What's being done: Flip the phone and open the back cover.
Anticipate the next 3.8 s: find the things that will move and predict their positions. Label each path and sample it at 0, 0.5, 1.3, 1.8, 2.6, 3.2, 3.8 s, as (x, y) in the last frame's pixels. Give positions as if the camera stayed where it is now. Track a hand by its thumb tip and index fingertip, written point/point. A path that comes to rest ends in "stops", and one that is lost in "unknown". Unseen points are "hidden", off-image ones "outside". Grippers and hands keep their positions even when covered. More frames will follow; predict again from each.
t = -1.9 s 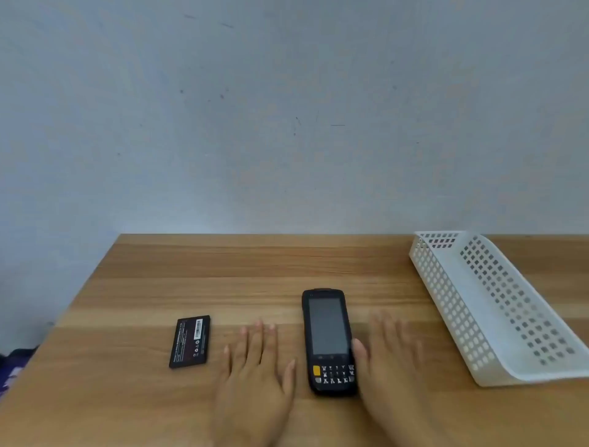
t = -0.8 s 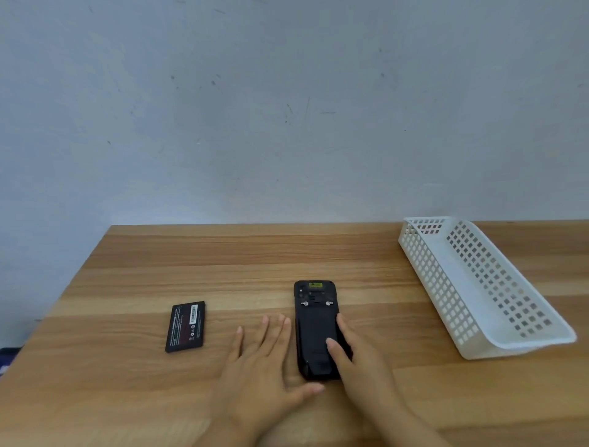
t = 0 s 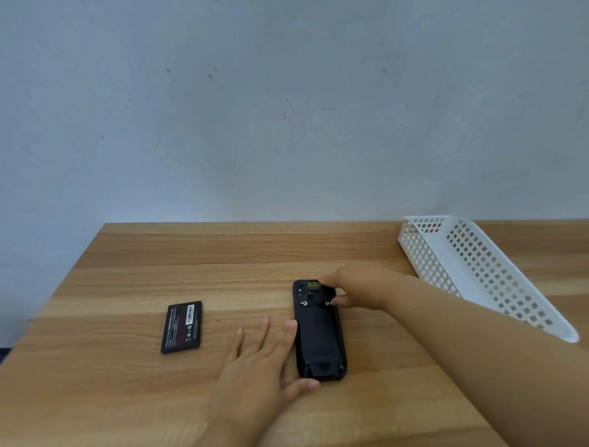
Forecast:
left hand: (315, 372)/(289, 331) (315, 371)/(289, 330) (316, 373)/(290, 332) (317, 367)/(291, 336) (319, 378)/(295, 309) (317, 368)/(293, 335) (317, 371)/(290, 332)
right hand: (331, 297)/(324, 289) (330, 291)/(327, 284) (328, 290)/(323, 281) (319, 292)/(326, 286) (304, 292)/(312, 297) (329, 286)/(297, 294) (326, 305)/(307, 286)

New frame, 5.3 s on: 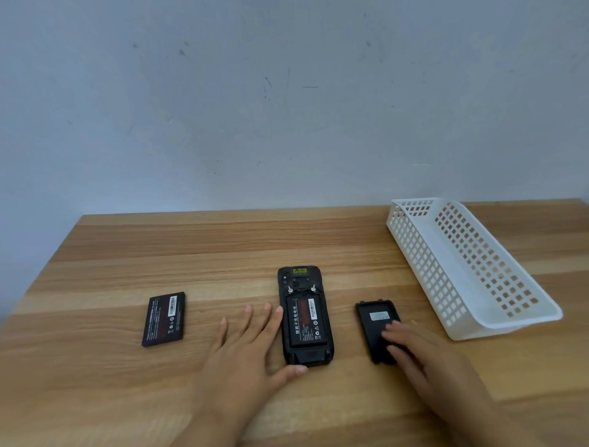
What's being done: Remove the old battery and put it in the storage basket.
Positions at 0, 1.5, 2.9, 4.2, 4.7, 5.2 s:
black phone back cover: (380, 330) (391, 319) stops
black battery with large white lettering: (306, 320) (305, 320) (302, 294) (319, 285) (468, 218) (444, 253)
left hand: (304, 360)/(277, 313) (303, 360)/(278, 314) (294, 326)/(283, 278) (302, 300)/(308, 289) (314, 385)/(257, 294) (302, 372)/(257, 298)
right hand: (382, 344)/(372, 336) (310, 339)/(305, 290) (318, 313)/(308, 291) (327, 297)/(316, 279) (471, 220)/(469, 222) (456, 259)/(454, 260)

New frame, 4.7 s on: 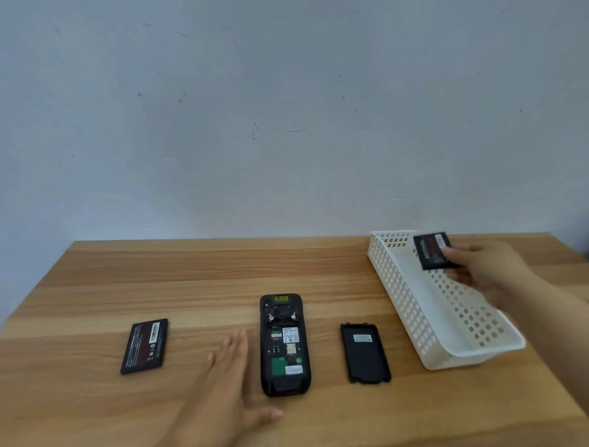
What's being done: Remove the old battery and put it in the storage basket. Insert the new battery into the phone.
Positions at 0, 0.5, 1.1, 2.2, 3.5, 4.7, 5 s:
black battery with large white lettering: (435, 251) (420, 284) stops
black battery with fine print: (145, 346) (145, 346) (145, 346) (145, 346) (146, 346) (303, 326) (302, 330)
left hand: (287, 414)/(237, 321) (276, 400)/(238, 326) (276, 400)/(234, 327) (270, 408)/(237, 332) (162, 345)/(119, 325) (292, 337)/(301, 320) (292, 341)/(300, 329)
right hand: (439, 252)/(439, 254) (431, 290)/(430, 290) (415, 293)/(426, 296) (331, 338)/(341, 307) (328, 343)/(339, 311) (311, 337)/(296, 315) (312, 339)/(299, 321)

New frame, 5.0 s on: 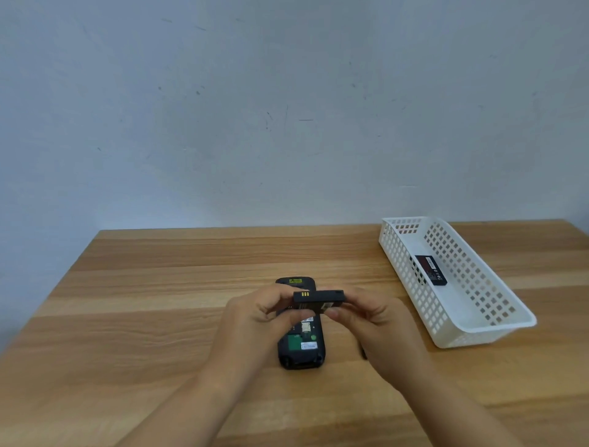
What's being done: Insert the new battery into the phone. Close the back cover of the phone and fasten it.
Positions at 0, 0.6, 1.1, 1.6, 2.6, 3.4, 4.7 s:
black phone back cover: (364, 349) (364, 349) (364, 349) (364, 349) (364, 349) (371, 325) (317, 284)
black battery with fine print: (318, 300) (314, 292) (302, 326) (301, 320) (300, 322) (302, 328) (302, 328)
left hand: (308, 313)/(316, 300) (303, 308)/(312, 298) (296, 327)/(289, 322) (295, 336)/(289, 307) (290, 334)/(291, 314) (298, 370)/(295, 317) (299, 284)/(309, 288)
right hand: (327, 311)/(316, 291) (324, 302)/(308, 283) (308, 322)/(303, 315) (303, 336)/(306, 303) (312, 348)/(309, 327) (370, 311)/(377, 291) (340, 296)/(330, 281)

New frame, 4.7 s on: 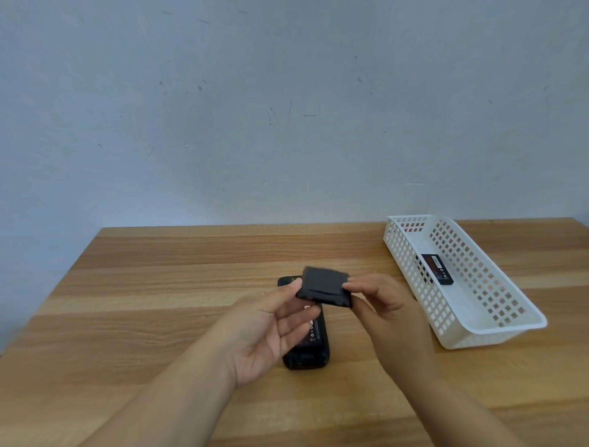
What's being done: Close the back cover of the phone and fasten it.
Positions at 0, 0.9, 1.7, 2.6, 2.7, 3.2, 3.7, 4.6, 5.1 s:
black phone back cover: (325, 287) (309, 284) (305, 313) (305, 320) (304, 322) (304, 322) stops
left hand: (304, 284)/(313, 288) (290, 300)/(297, 290) (290, 330)/(295, 311) (305, 373)/(299, 310) (303, 370)/(301, 313) (303, 367)/(292, 306) (302, 365)/(286, 304) (305, 368)/(303, 315) (301, 372)/(301, 314)
right hand: (346, 296)/(336, 281) (323, 303)/(326, 257) (315, 329)/(320, 270) (314, 343)/(312, 280) (313, 349)/(312, 278) (307, 378)/(313, 281) (308, 379)/(312, 287) (305, 347)/(306, 282) (305, 345)/(312, 286)

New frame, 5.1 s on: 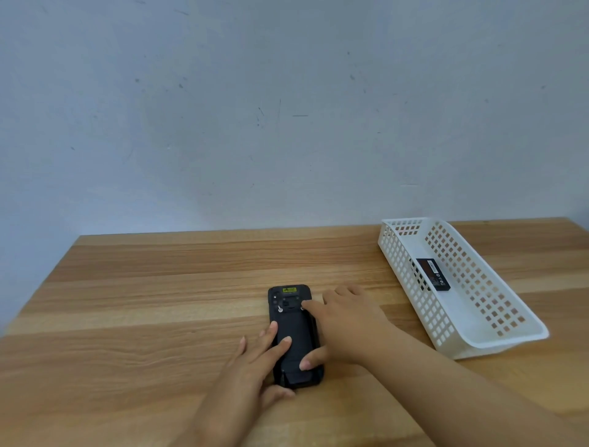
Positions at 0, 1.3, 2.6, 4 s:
left hand: (294, 391)/(293, 329) (293, 396)/(289, 303) (298, 395)/(266, 323) (291, 401)/(264, 314)
right hand: (297, 361)/(304, 296) (296, 376)/(296, 312) (297, 375)/(296, 311) (311, 379)/(314, 305)

